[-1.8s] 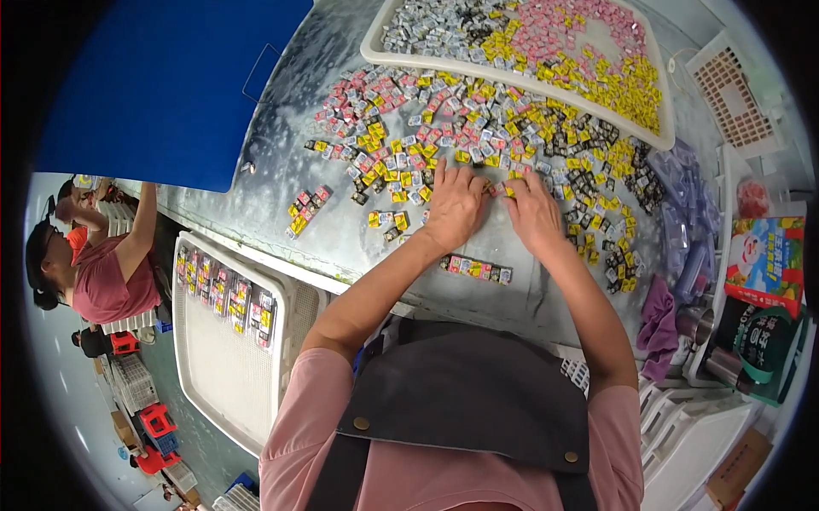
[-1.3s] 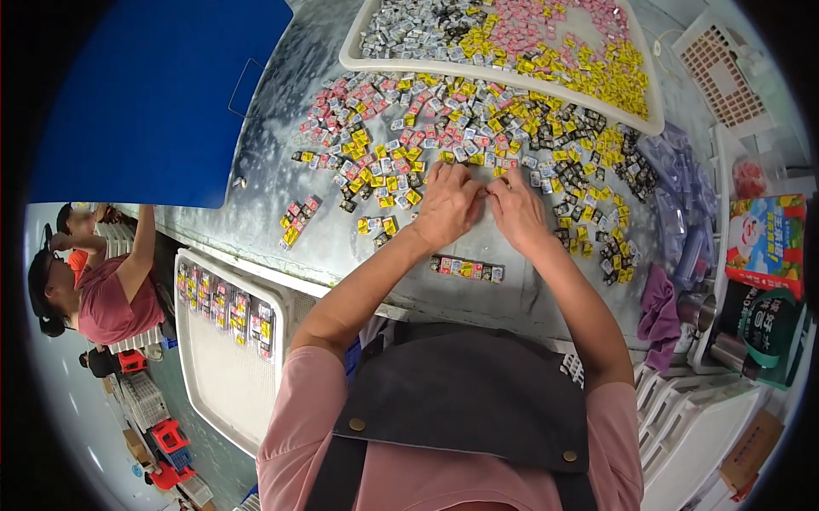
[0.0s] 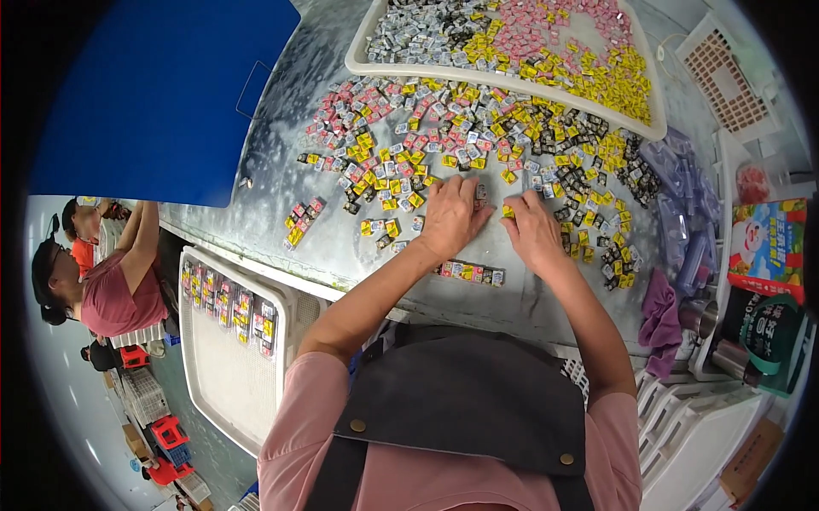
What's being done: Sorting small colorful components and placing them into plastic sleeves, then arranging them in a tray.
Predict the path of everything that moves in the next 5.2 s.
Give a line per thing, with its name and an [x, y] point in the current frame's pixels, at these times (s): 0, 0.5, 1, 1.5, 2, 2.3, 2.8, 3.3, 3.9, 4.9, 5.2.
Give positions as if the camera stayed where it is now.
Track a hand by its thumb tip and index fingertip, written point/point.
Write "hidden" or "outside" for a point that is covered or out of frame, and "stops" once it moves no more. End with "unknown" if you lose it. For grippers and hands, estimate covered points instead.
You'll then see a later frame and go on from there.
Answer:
clear plastic sleeve with colorful components: [470, 271] [470, 271] [470, 271] [470, 271] [470, 271] [470, 271] [466, 268] [443, 260] [311, 223] [299, 224] [299, 224]
short row of colorful components: hidden [479, 186] [478, 206] [472, 256] [471, 257] [472, 254] [474, 254] [451, 244] [308, 213] hidden hidden
left hand: [484, 208]/[479, 181] [476, 198]/[471, 181] [470, 217]/[473, 199] [462, 265]/[468, 248] [450, 275]/[462, 258] [459, 289]/[466, 258] [437, 273]/[428, 248] [412, 260]/[411, 257] [294, 247]/[295, 246] [359, 246]/[356, 228] [374, 260]/[374, 242]
right hand: [505, 222]/[509, 207] [493, 192]/[490, 174] [489, 215]/[488, 198] [479, 265]/[479, 250] [482, 288]/[479, 263] [475, 308]/[481, 262] [511, 273]/[516, 268] [496, 252]/[499, 256] [332, 189]/[338, 187] [662, 238]/[669, 235] [658, 240]/[663, 236]

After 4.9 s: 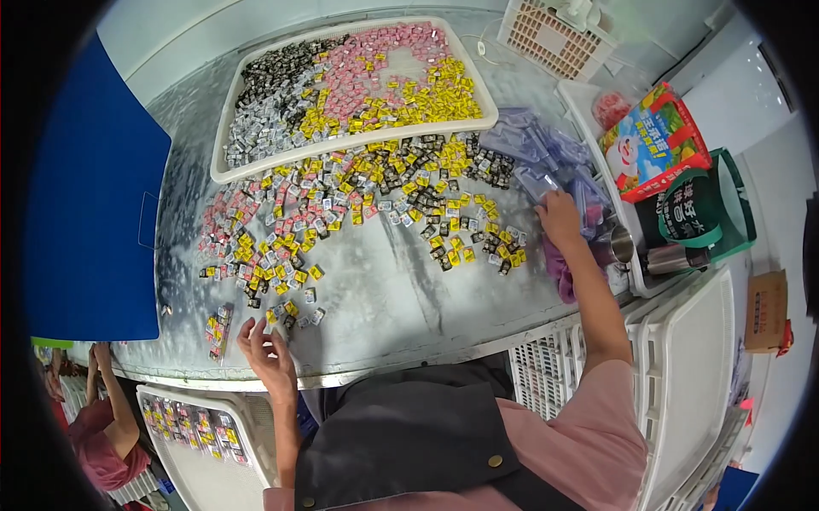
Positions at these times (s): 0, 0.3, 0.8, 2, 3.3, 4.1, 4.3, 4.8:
clear plastic sleeve: [548, 184] [545, 184] [547, 183] [378, 340] stops
left hand: [271, 334]/[262, 319] [288, 341]/[281, 325] [306, 338]/[299, 323] [339, 276]/[286, 248] [269, 231]/[249, 227] [322, 274]/[304, 247] [355, 322]/[344, 302] [379, 340]/[370, 325]
right hand: [539, 206]/[545, 199] [537, 209]/[542, 203] [542, 199]/[543, 201] [329, 241]/[320, 213] [363, 234]/[361, 211] [355, 249]/[352, 228] [382, 311]/[387, 297] [376, 299]/[382, 286]

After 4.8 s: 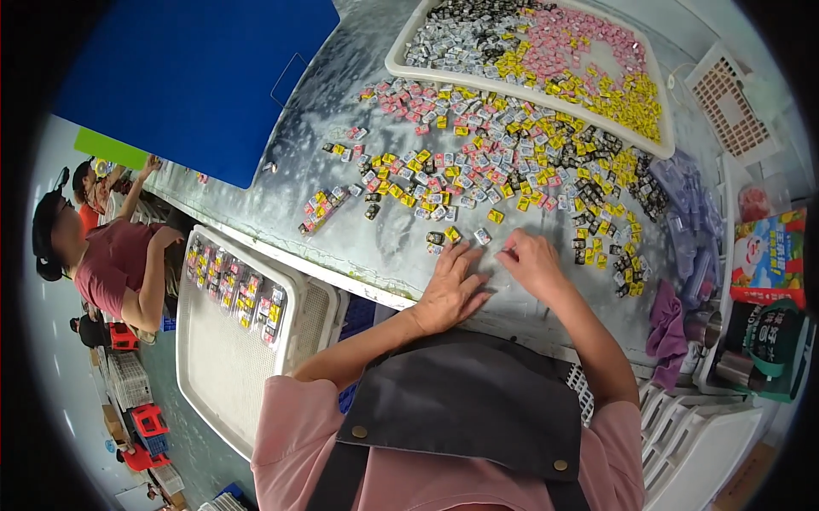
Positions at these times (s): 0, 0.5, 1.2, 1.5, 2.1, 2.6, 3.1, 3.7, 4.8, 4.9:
left hand: [483, 294]/[483, 276] [483, 215]/[468, 173] [496, 234]/[491, 193] [467, 271]/[460, 256] [491, 221]/[490, 206] [471, 235]/[484, 212] [491, 234]/[494, 212] [493, 235]/[501, 218] [493, 241]/[499, 214] [494, 242]/[501, 218]
right hand: [500, 255]/[511, 247] [556, 200]/[571, 181] [533, 214]/[533, 194] [508, 249]/[510, 239] [521, 237]/[534, 214] [525, 220]/[530, 205] [537, 232]/[543, 218] [523, 241]/[527, 227] [543, 246]/[547, 234] [531, 249]/[535, 237]

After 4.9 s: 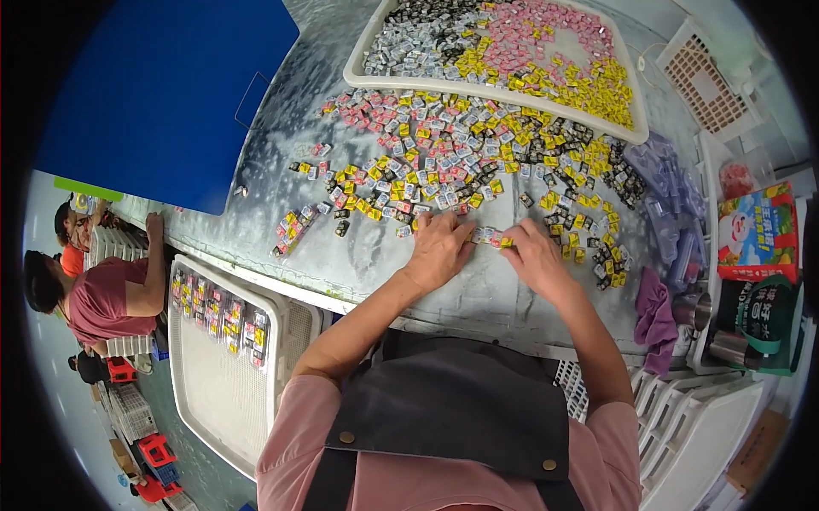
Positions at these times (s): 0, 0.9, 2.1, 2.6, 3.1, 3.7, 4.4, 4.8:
long row of colorful components: [489, 236] [482, 238] [477, 235] [477, 232] [478, 232] [479, 235] [481, 238] [473, 290]
left hand: [468, 247]/[473, 222] [457, 204]/[456, 192] [445, 244]/[448, 227] [449, 243]/[460, 216] [454, 244]/[467, 222] [460, 245]/[471, 225] [460, 246]/[467, 231] [448, 300]/[457, 279]
right hand: [507, 250]/[509, 238] [507, 261]/[509, 237] [501, 252]/[502, 232] [502, 246]/[499, 226] [501, 246]/[496, 226] [499, 245]/[488, 225] [503, 248]/[498, 232] [495, 301]/[491, 282]

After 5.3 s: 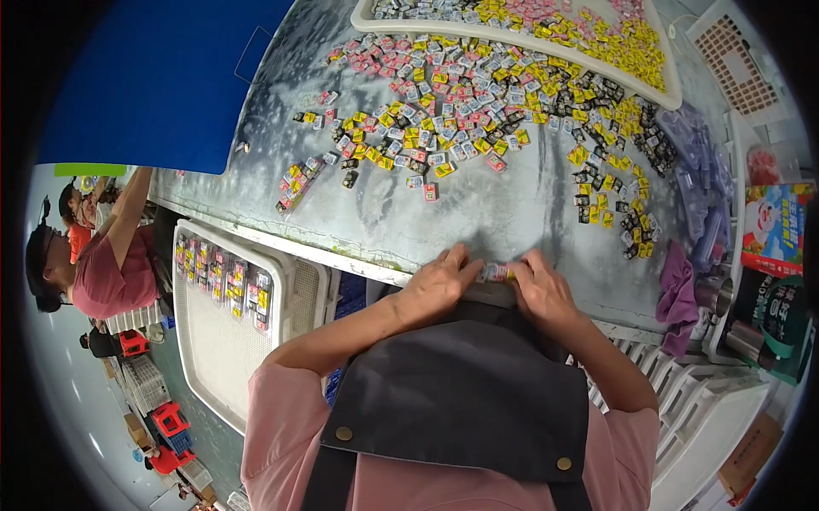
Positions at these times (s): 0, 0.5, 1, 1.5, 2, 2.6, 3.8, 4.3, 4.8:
clear plastic sleeve: [493, 275] [493, 227] [494, 226] [497, 231] stops
long row of colorful components: [494, 272] [493, 227] [494, 226] [498, 231] stops
left hand: [466, 282]/[478, 262] [462, 237]/[470, 219] [460, 240]/[463, 223] [488, 265]/[493, 219] [485, 273]/[493, 222] [495, 174]/[495, 159] [481, 188]/[486, 172] [485, 192]/[487, 173] [483, 195]/[488, 177]
right hand: [514, 281]/[510, 268] [520, 240]/[517, 226] [521, 256]/[525, 227] [484, 275]/[506, 218] [575, 212]/[584, 195] [535, 199]/[546, 188] [527, 187]/[522, 171] [518, 200]/[509, 177] [507, 203]/[502, 182]

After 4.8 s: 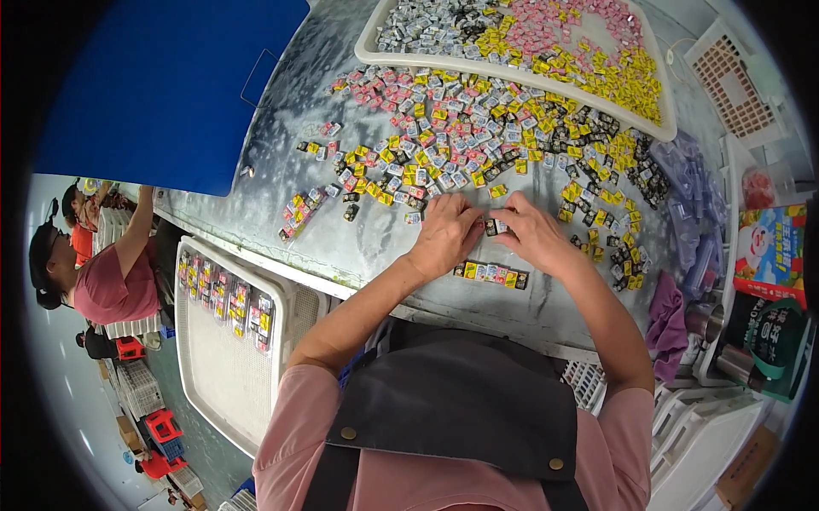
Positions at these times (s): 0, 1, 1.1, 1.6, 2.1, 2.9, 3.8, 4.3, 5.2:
clear plastic sleeve: [491, 272] [491, 272] [491, 272] [491, 272] [491, 272] [482, 272] [468, 279] [468, 279] [367, 235]
long row of colorful components: [491, 273] [491, 273] [491, 273] [491, 273] [491, 273] [476, 279] [461, 285] [461, 285] [355, 243]
short row of pink, black and white components: [491, 227] [492, 256] [492, 257] [493, 258] [492, 258] [488, 256] [479, 260] [470, 260] [375, 216]
left hand: [478, 229]/[483, 212] [482, 267]/[491, 249] [482, 268]/[491, 251] [475, 275]/[485, 263] [478, 284]/[486, 262] [453, 265]/[447, 252] unknown
right hand: [501, 237]/[496, 216] [499, 268]/[497, 249] [500, 267]/[497, 248] [500, 287]/[502, 261] [488, 298]/[500, 255] [525, 267]/[531, 269] [492, 277]/[489, 265] [526, 275]/[533, 261] [432, 211]/[437, 216]

